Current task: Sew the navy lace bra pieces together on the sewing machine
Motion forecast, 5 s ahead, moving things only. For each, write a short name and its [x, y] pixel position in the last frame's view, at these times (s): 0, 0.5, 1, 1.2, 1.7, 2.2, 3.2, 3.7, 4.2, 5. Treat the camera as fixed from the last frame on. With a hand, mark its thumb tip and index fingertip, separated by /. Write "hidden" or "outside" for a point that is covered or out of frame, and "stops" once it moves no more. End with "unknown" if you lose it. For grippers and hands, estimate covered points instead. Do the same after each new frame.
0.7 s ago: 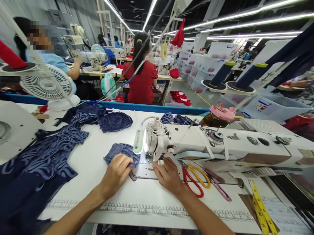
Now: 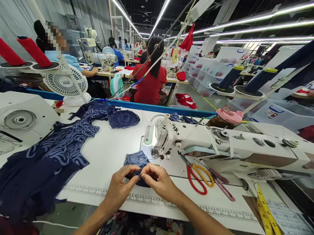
navy lace bra cup piece: [138, 167] [143, 179] [127, 139] [127, 136] [126, 134] [126, 133] [123, 136] [138, 133] [104, 161] [124, 197]
navy lace bra cup piece: [124, 119] [124, 119] [124, 119] [124, 119] [124, 119] [124, 119] [124, 119] [123, 118] [115, 142] [145, 190]
left hand: [138, 175]/[139, 171] [139, 174]/[138, 178] [126, 126]/[127, 128] [126, 124]/[126, 124] [126, 123]/[126, 121] [125, 121]/[124, 119] [125, 122]/[125, 119] [139, 122]/[138, 120] [120, 141]/[121, 142] [136, 178]/[134, 181]
right hand: [143, 174]/[142, 178] [143, 173]/[144, 178] [145, 164]/[145, 169] [145, 165]/[146, 169] [145, 166]/[145, 169] [145, 165]/[145, 169] [145, 165]/[144, 169] [145, 166]/[145, 169] [146, 168]/[143, 164] [152, 175]/[152, 178]

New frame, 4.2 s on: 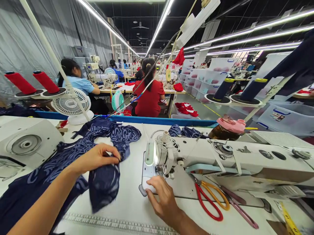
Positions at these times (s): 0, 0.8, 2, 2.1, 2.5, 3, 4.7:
navy lace bra cup piece: [104, 185] [126, 229] outside outside [130, 222] [142, 204] [141, 198]
navy lace bra cup piece: [115, 163] [150, 219] outside outside [135, 224] [141, 207] [141, 200]
left hand: [121, 161]/[122, 161] [139, 204]/[137, 207] [152, 207]/[150, 209] [145, 209]/[143, 214] [143, 188]/[145, 192] [151, 174]/[153, 176] [153, 172]/[149, 171]
right hand: [149, 191]/[146, 185] [157, 199]/[156, 202] [157, 211]/[153, 215] [151, 213]/[147, 217] [148, 190]/[147, 195] [162, 181]/[160, 181] [160, 185]/[157, 176]

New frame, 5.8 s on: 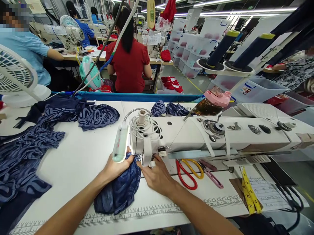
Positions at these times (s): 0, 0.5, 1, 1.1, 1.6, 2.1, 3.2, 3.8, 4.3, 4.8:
navy lace bra cup piece: [119, 188] [121, 184] [129, 223] [136, 231] outside outside [159, 234] [146, 219] [156, 211] [157, 212]
navy lace bra cup piece: [117, 192] [119, 189] outside outside outside outside outside [130, 226] [142, 230] [145, 234]
scissors with red and yellow handles: [187, 170] [187, 170] [187, 170] [187, 170] [187, 170] [187, 170] [187, 170] [185, 167] [172, 220] [168, 219]
left hand: [133, 156]/[130, 157] [133, 153]/[130, 155] [127, 175]/[126, 181] [127, 183]/[132, 185] [144, 209]/[145, 194] [147, 204]/[143, 201] [145, 198]/[139, 196] [133, 189]/[131, 191] [143, 194]/[144, 194] [144, 196]/[145, 196]
right hand: [144, 167]/[137, 163] [144, 166]/[137, 159] [127, 191]/[129, 188] [123, 202]/[130, 192] [157, 198]/[157, 201] [152, 204]/[150, 198] [147, 195]/[146, 197] [194, 174]/[188, 167] outside/[174, 227] [165, 231]/[171, 222]

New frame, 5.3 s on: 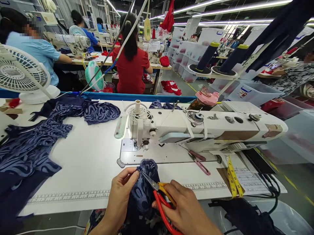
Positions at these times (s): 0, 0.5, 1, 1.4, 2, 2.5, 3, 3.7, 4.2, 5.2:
navy lace bra cup piece: [149, 183] [149, 183] [149, 184] [150, 183] [151, 183] [151, 180] [152, 179] [152, 191] [151, 195] [154, 189]
navy lace bra cup piece: [138, 197] [140, 198] [140, 198] [141, 197] [142, 196] [143, 196] [144, 197] [137, 199] [133, 211] [135, 201]
scissors with red and yellow handles: [159, 191] [161, 191] [162, 190] [162, 189] [161, 189] [156, 191] [158, 192] [173, 176] [184, 163] [184, 163]
left hand: [140, 171]/[142, 170] [141, 172]/[142, 172] [141, 172]/[141, 176] [141, 171]/[140, 177] [141, 172]/[142, 173] [138, 176]/[141, 171] [137, 176]/[142, 169] [138, 170]/[138, 175] [140, 175]/[134, 185] [138, 175]/[135, 174]
right hand: [156, 201]/[161, 195] [157, 199]/[163, 199] [161, 199]/[169, 205] [165, 197]/[168, 203] [163, 200]/[163, 202] [152, 204]/[165, 208] [157, 202]/[160, 204] [168, 160]/[163, 154] [146, 172]/[146, 179] [195, 163]/[189, 161]

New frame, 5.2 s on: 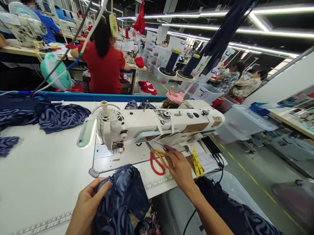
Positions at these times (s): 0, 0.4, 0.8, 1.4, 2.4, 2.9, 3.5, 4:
navy lace bra cup piece: [132, 191] [134, 192] [133, 192] [128, 184] [129, 182] [130, 180] stops
navy lace bra cup piece: [111, 210] [117, 212] [117, 214] [118, 212] [121, 211] [122, 212] stops
pink thread snips: [171, 155] [173, 156] [170, 159] [118, 183] stops
right hand: [167, 156]/[163, 155] [175, 159]/[172, 155] [173, 164]/[169, 158] [123, 184]/[126, 195] [123, 182]/[122, 194] [123, 181]/[122, 194] [122, 181]/[121, 196] [120, 179]/[123, 194]

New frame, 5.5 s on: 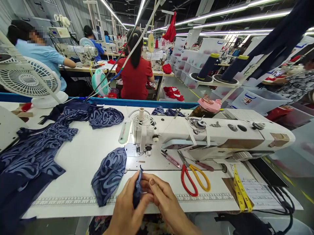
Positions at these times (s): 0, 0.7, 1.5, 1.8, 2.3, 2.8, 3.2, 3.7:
navy lace bra cup piece: [138, 189] [129, 201] [136, 226] outside outside [140, 230] [141, 224] [140, 224]
pink thread snips: [171, 159] [171, 159] [171, 159] [171, 159] [172, 161] [157, 185] [151, 194] [155, 190]
left hand: [145, 194]/[141, 173] [136, 179]/[136, 184] [143, 198]/[140, 202] [146, 221]/[143, 221] [141, 217]/[138, 210] [140, 193]/[136, 197] [144, 190]/[140, 193] [143, 192]/[140, 195]
right hand: [149, 179]/[139, 181] [143, 176]/[138, 177] [161, 184]/[161, 191] [159, 219]/[153, 211] [180, 172]/[173, 166] [162, 186]/[162, 194] [154, 195]/[157, 207] [158, 192]/[161, 203]

